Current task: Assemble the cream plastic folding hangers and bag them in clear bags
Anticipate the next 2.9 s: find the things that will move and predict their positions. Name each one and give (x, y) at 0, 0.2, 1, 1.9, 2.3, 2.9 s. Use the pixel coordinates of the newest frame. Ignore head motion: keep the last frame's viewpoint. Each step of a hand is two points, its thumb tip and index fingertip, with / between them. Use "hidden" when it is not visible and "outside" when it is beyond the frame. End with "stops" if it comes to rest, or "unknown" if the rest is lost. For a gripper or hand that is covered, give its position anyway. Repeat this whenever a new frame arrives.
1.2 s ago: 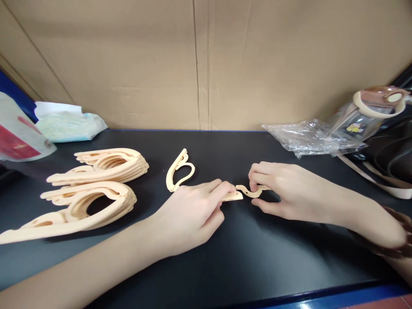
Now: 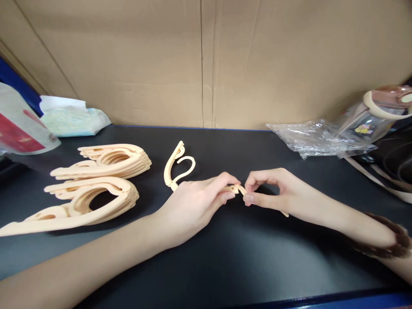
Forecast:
cream folding hanger: (200, 189) (200, 188) (204, 192) (215, 186) (225, 190) (231, 195)
left hand: (229, 193)/(236, 190) (230, 191)/(235, 190) (230, 196)/(232, 195) (224, 199)/(249, 184) (206, 171)/(220, 158) (197, 188)/(223, 166)
right hand: (243, 196)/(249, 203) (243, 196)/(245, 201) (245, 202)/(242, 205) (258, 181)/(248, 187) (265, 172)/(251, 170) (257, 184)/(270, 186)

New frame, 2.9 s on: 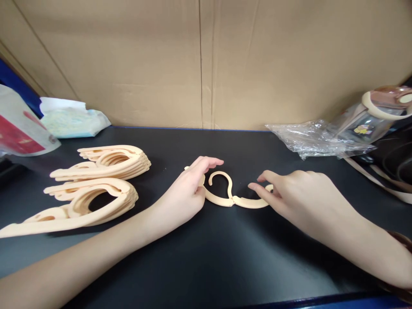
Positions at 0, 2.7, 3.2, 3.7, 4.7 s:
cream folding hanger: (230, 196) hidden hidden (42, 206) (42, 206)
right hand: (257, 185)/(269, 187) (243, 193)/(237, 195) (243, 195)/(238, 196) (241, 190)/(236, 186) (228, 184)/(226, 160)

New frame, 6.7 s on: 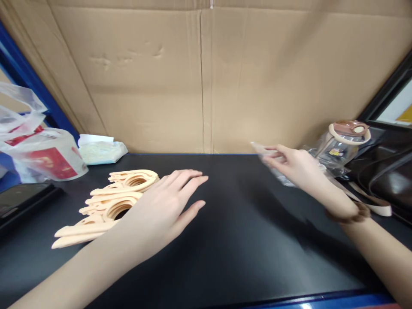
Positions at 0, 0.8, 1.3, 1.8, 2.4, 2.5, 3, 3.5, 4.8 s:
clear plastic bag: (286, 167) (237, 197) (240, 198) (243, 210) (251, 222) (250, 223) (247, 217) (254, 233) (242, 211)
left hand: (202, 199)/(207, 179) (212, 194)/(207, 176) (218, 207)/(208, 181) (200, 174)/(191, 168) (208, 178)/(210, 180) (207, 180)/(208, 180) (215, 179)/(227, 184) (213, 178)/(229, 187) (205, 181)/(212, 179)
right hand: (271, 154)/(267, 151) (251, 183)/(247, 185) (245, 177)/(250, 180) (244, 187)/(248, 184) (237, 206)/(225, 180) (238, 208)/(224, 179) (232, 211)/(223, 180) (233, 247)/(211, 222) (242, 237)/(223, 188)

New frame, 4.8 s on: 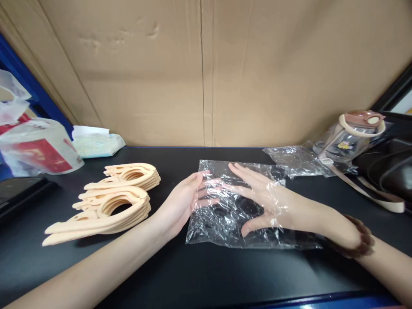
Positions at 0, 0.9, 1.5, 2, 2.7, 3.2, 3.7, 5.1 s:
clear plastic bag: (245, 208) (245, 201) (225, 205) (225, 205) (225, 205) (235, 202) (237, 204) (251, 212)
cream folding hanger: (126, 173) (126, 173) (126, 173) (123, 176) (225, 138) (260, 165) (295, 192) (226, 187)
left hand: (206, 176)/(213, 173) (221, 183)/(206, 159) (266, 306)/(261, 302) (265, 302)/(255, 303) (269, 288)/(255, 287) (207, 171)/(206, 164) (208, 172)/(204, 167) (222, 194)/(212, 175)
right hand: (245, 235)/(224, 183) (262, 175)/(265, 181) (158, 182)/(149, 157) (136, 190)/(125, 161) (239, 151)/(235, 123) unknown

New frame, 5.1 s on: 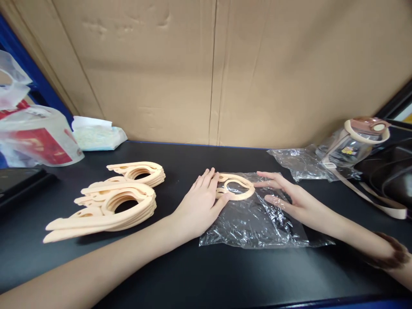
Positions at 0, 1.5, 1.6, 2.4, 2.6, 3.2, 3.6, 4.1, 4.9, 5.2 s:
clear plastic bag: (257, 213) (262, 224) (263, 224) (262, 217) (260, 217) (257, 214) (260, 215) (260, 216) (266, 223) (262, 224)
cream folding hanger: (133, 172) (134, 169) (135, 169) (238, 155) (303, 176) (293, 219) (266, 224) (245, 225) stops
left hand: (229, 193)/(218, 174) (232, 195)/(221, 175) (232, 195)/(222, 177) (231, 194)/(223, 178) (231, 193)/(224, 179) stops
right hand: (264, 197)/(255, 175) (154, 179)/(142, 152) (153, 179)/(140, 151) (243, 169)/(237, 134) (304, 185)/(301, 146) (310, 235)/(296, 184) (295, 225)/(285, 187) (313, 208)/(278, 201) (157, 186)/(144, 158) (141, 187)/(126, 159)

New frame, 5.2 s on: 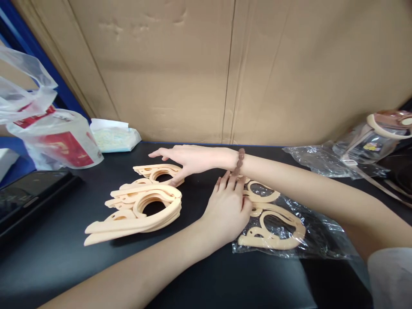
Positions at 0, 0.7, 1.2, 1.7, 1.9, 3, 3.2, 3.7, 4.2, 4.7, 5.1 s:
clear plastic bag: (290, 223) (287, 216) (283, 215) (286, 215) (289, 218) (291, 219) (293, 219) (293, 217) (293, 218) (293, 218) (296, 220)
cream folding hanger: (158, 174) (260, 146) (364, 211) (328, 200) (301, 198) (266, 188) (267, 188) (268, 188) (269, 189) (269, 190) (268, 194)
left hand: (246, 197)/(247, 179) (244, 193)/(242, 177) (243, 189)/(242, 176) (246, 187)/(241, 173) (246, 184)/(243, 172) (265, 203)/(250, 179) (267, 202)/(250, 178) (264, 202)/(250, 181) (264, 201)/(254, 178) stops
right hand: (166, 187)/(149, 159) (276, 163)/(266, 121) (384, 223)/(358, 181) (347, 218)/(326, 188) (324, 215)/(305, 183) (290, 196)/(287, 170) (292, 196)/(286, 169) (296, 198)/(289, 173) (300, 200)/(290, 176) (308, 189)/(291, 170) (321, 146)/(316, 145)

